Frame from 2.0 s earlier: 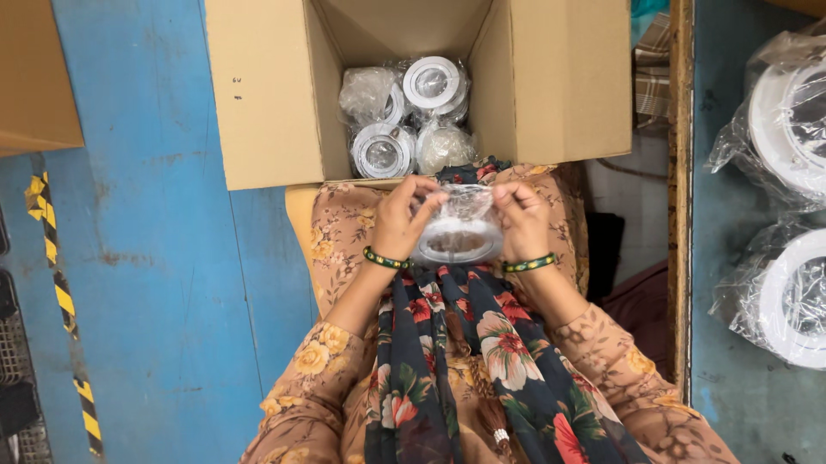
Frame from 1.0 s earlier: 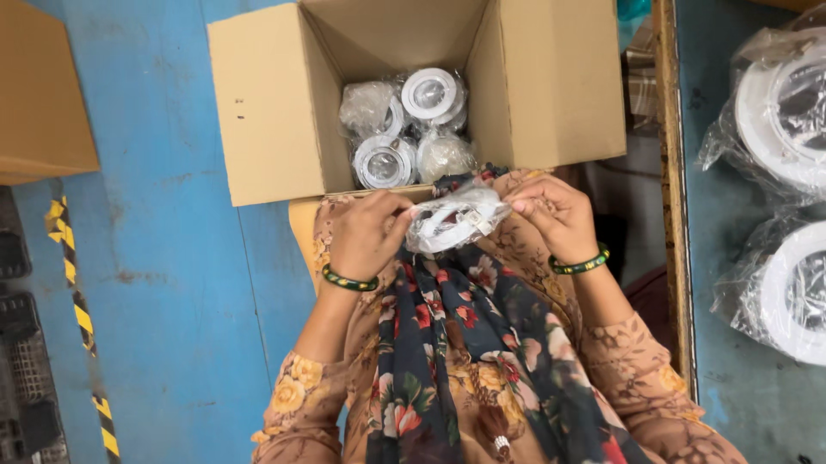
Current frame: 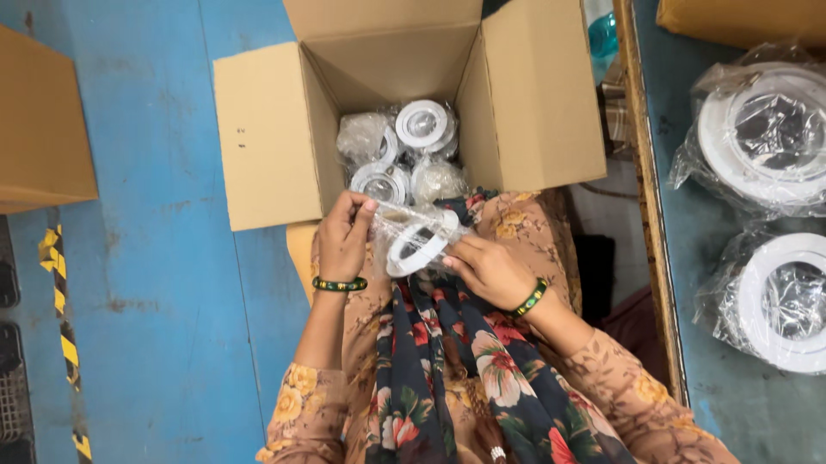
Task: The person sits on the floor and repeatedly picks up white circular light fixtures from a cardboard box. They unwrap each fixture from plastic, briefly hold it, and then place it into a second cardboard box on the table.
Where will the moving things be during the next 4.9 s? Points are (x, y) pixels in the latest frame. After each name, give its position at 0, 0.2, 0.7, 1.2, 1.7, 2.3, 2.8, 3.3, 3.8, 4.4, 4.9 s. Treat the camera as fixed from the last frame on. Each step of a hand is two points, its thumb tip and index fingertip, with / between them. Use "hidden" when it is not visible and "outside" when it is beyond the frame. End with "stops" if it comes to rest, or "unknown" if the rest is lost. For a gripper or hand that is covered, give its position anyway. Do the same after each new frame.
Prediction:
white ring light fixture: (421, 245) (410, 246) (427, 251) (440, 248) (481, 205) (473, 221) (488, 203) (465, 209) (460, 216) (473, 204) (476, 204)
clear plastic bag: (413, 233) (406, 236) (433, 242) (462, 254) (486, 193) (363, 188) (366, 182) (454, 229) (450, 231) (454, 233) (456, 236)
left hand: (371, 201)/(370, 208) (357, 197)/(358, 204) (432, 225)/(427, 222) (447, 227)/(444, 222) (410, 207)/(376, 161) (281, 174)/(288, 176) (319, 199)/(317, 179) (417, 190)/(435, 199) (418, 195)/(430, 210) (413, 213)/(440, 213) (410, 216)/(439, 217)
right hand: (448, 261)/(453, 254) (455, 257)/(463, 256) (454, 255)/(443, 247) (444, 266)/(445, 246) (537, 188)/(505, 194) (542, 196)/(506, 203) (560, 181)/(512, 184) (515, 196)/(490, 195) (496, 210)/(480, 204) (550, 189)/(496, 185) (572, 189)/(501, 184)

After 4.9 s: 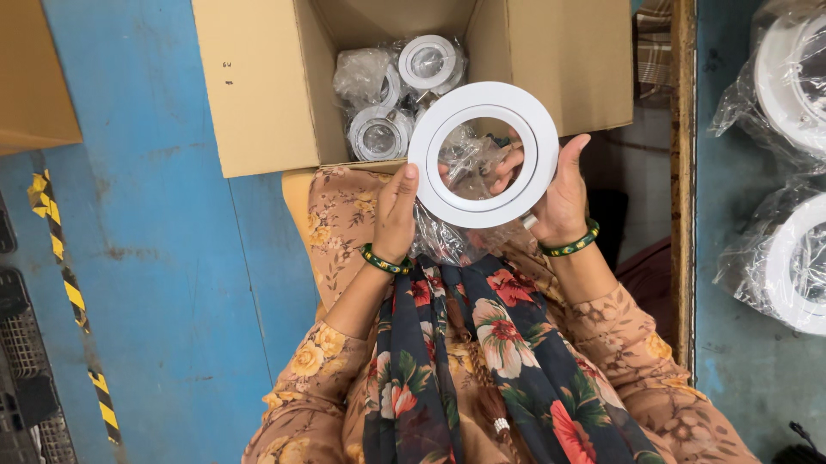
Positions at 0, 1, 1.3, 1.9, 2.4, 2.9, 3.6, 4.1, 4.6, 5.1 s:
white ring light fixture: (483, 155) (479, 157) (485, 156) (493, 149) (487, 165) (477, 192) (480, 194) (479, 193) (552, 158) (538, 196)
clear plastic bag: (460, 191) (452, 191) (458, 193) (468, 186) (467, 194) (458, 205) (458, 213) (462, 212) (419, 185) (397, 161)
left hand: (409, 169)/(441, 170) (384, 164)/(436, 173) (428, 180)/(443, 169) (483, 232)/(456, 160) (420, 180)/(440, 173) (431, 176)/(424, 193) (402, 173)/(422, 195) (406, 179)/(427, 189) (385, 162)/(388, 147) (332, 142)/(330, 126)
right hand: (591, 137)/(510, 132) (584, 138)/(506, 136) (577, 135)/(512, 136) (574, 132)/(521, 135) (579, 139)/(518, 146) (565, 161)/(505, 170) (565, 154)/(505, 169) (567, 153)/(506, 167) (648, 144)/(581, 147) (612, 165)/(562, 176)

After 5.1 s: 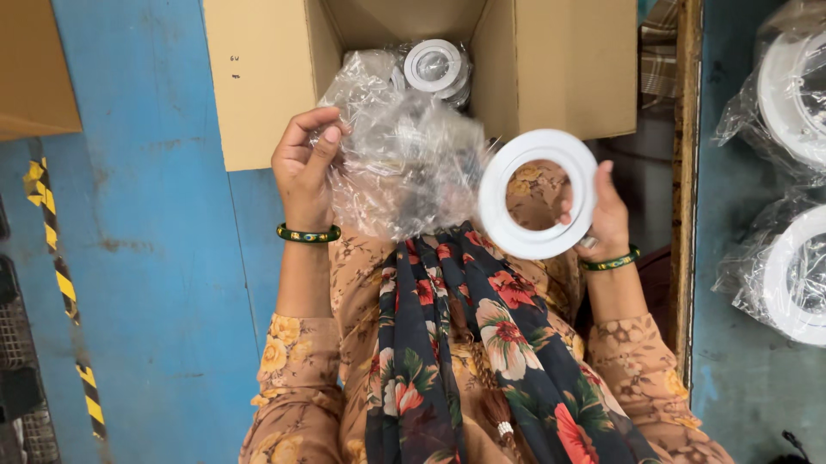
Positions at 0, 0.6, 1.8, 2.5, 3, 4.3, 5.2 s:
white ring light fixture: (538, 193) (515, 195) (488, 176) (458, 144) (475, 146) (480, 217) (436, 200)
clear plastic bag: (400, 152) (374, 149) (405, 149) (413, 81) (462, 112) (480, 217) (436, 203)
left hand: (335, 130)/(334, 114) (285, 120)/(279, 107) (355, 120)/(354, 109) (480, 170)/(467, 133) (475, 160)/(474, 152) (492, 224)/(495, 181) (426, 167)/(430, 176)
right hand: (613, 165)/(563, 174) (587, 157)/(535, 171) (558, 159)/(510, 169) (522, 153)/(490, 140) (502, 156)/(492, 147) (491, 183)/(486, 183) (450, 218)/(453, 193)

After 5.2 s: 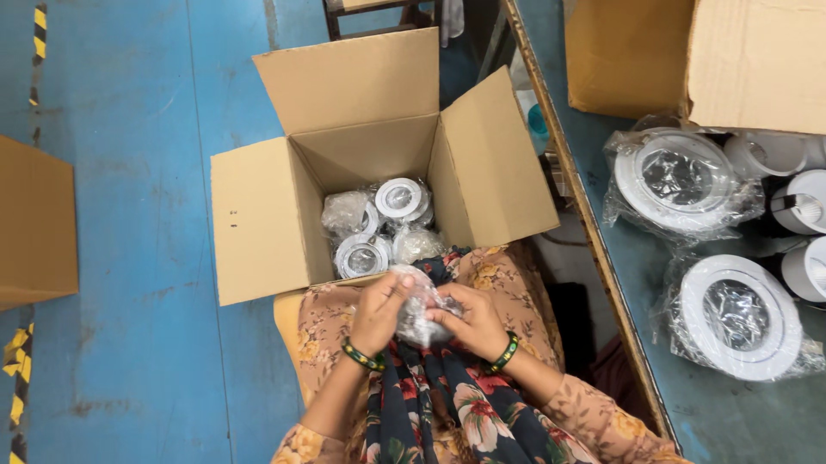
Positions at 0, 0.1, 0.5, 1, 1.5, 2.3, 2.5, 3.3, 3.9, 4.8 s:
white ring light fixture: (419, 307) (425, 315) (423, 324) (415, 329) (406, 326) (435, 313) (433, 315) (439, 321) (437, 319) (449, 309)
clear plastic bag: (419, 309) (425, 315) (422, 319) (413, 326) (404, 324) (435, 308) (433, 310) (438, 316) (436, 314) (446, 306)
left hand: (408, 280)/(413, 288) (415, 284)/(416, 292) (410, 286)/(417, 285) (407, 302)/(413, 290) (398, 307)/(399, 297) (445, 313)/(428, 287) (443, 309)/(430, 287) (444, 301)/(433, 281) (445, 302)/(423, 287) (375, 277)/(388, 275)
right hand: (432, 322)/(434, 301) (434, 310)/(435, 305) (434, 365)/(433, 294) (418, 367)/(417, 313) (410, 360)/(406, 321) (442, 316)/(444, 278) (440, 312)/(437, 276) (443, 309)/(442, 271) (445, 309)/(440, 273) (433, 315)/(442, 271)

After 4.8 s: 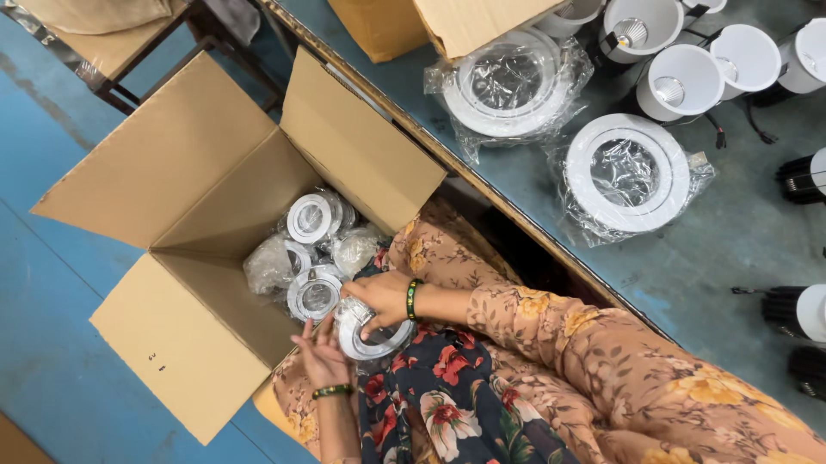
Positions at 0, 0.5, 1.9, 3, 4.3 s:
white ring light fixture: (374, 325) (399, 297) (628, 157) (615, 148) (615, 148)
clear plastic bag: (370, 325) (393, 297) (634, 162) (619, 150) (619, 150)
left hand: (301, 335)/(316, 318) (340, 311)/(342, 304) (351, 314)/(352, 314) (353, 308)/(352, 305) (352, 307)/(354, 306)
right hand: (366, 338)/(348, 293) (422, 248)/(410, 220) (607, 126)/(589, 102) (556, 189)/(573, 136) (352, 288)/(365, 272)

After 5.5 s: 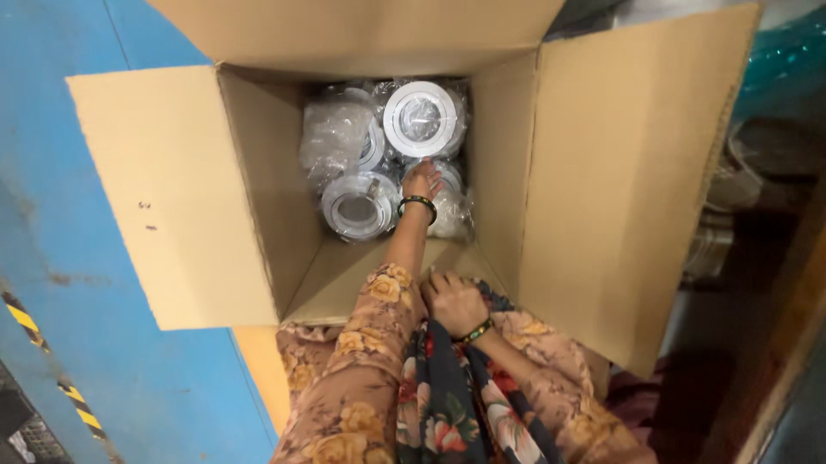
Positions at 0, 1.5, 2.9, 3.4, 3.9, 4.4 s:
white ring light fixture in plastic wrap: (419, 119) (402, 299) outside outside outside outside
left hand: (426, 153)/(430, 153) (402, 373)/(405, 351) outside outside outside outside
right hand: (428, 301)/(429, 285) (493, 306)/(458, 301) outside outside outside outside

